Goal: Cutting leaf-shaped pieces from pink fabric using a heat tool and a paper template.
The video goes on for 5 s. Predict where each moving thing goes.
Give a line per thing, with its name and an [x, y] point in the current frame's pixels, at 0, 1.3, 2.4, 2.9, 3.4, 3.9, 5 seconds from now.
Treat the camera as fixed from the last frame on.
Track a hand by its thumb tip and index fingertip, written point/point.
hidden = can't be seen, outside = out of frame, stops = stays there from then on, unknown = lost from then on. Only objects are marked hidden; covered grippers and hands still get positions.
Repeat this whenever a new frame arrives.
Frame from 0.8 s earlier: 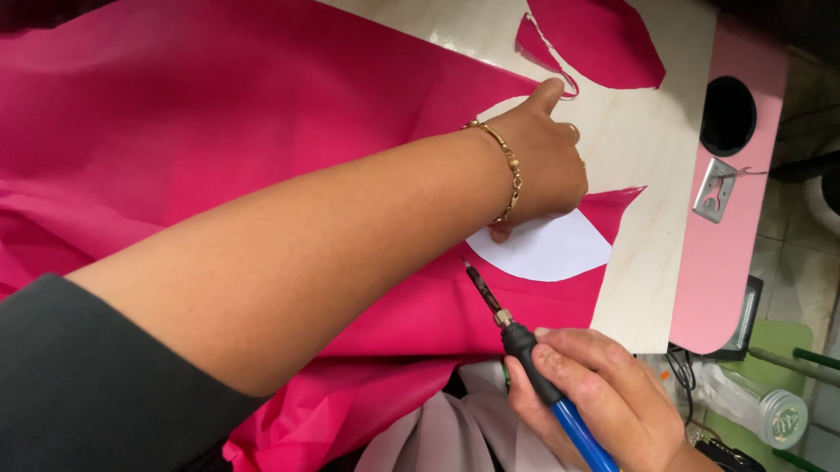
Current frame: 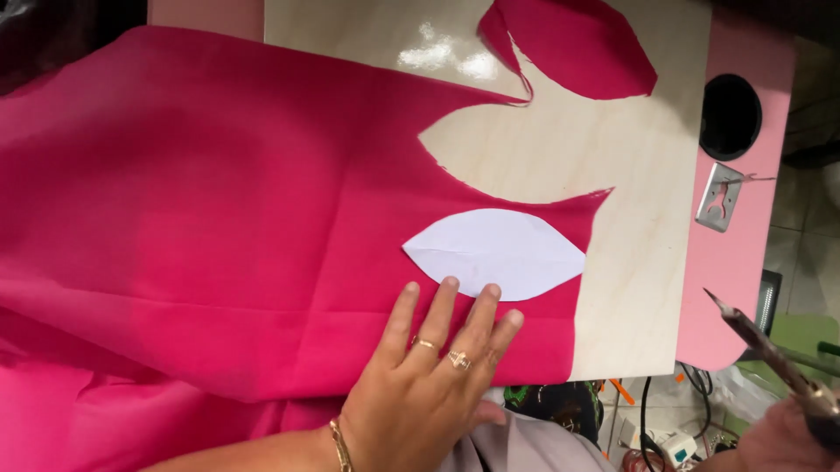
blue-handled soldering iron: hidden hidden [700, 302] [735, 315] [695, 305] [661, 301] [620, 289]
left hand: [506, 408]/[519, 312] [654, 447]/[669, 361] [527, 404]/[494, 310] [529, 405]/[496, 305] [531, 401]/[493, 302] [527, 405]/[489, 303] [538, 413]/[484, 296]

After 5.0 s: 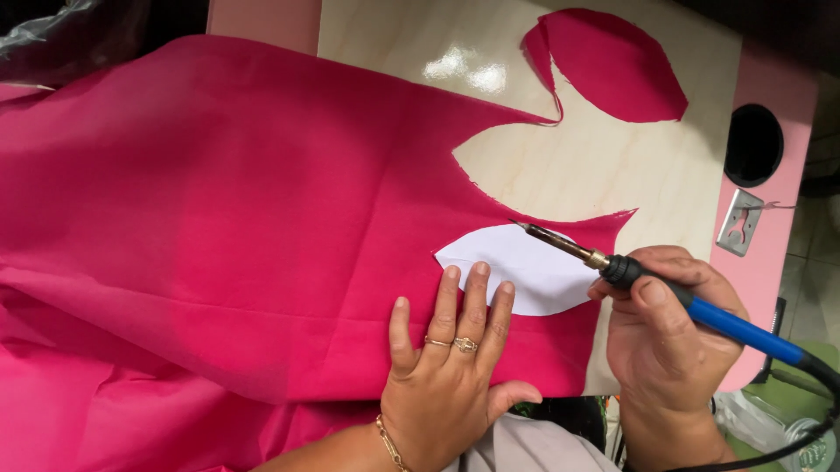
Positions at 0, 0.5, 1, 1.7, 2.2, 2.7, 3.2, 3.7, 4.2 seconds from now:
blue-handled soldering iron: [643, 281] [638, 282] [594, 275] [567, 262] [568, 263] [563, 264] [559, 264] [569, 255] [579, 246]
right hand: [646, 285]/[650, 272] [622, 279]/[648, 268] [548, 273]/[576, 260] [511, 262]/[534, 255] [512, 265]/[540, 254] [503, 265]/[534, 255] [497, 269]/[528, 256] [509, 254]/[538, 252] [522, 245]/[554, 245]

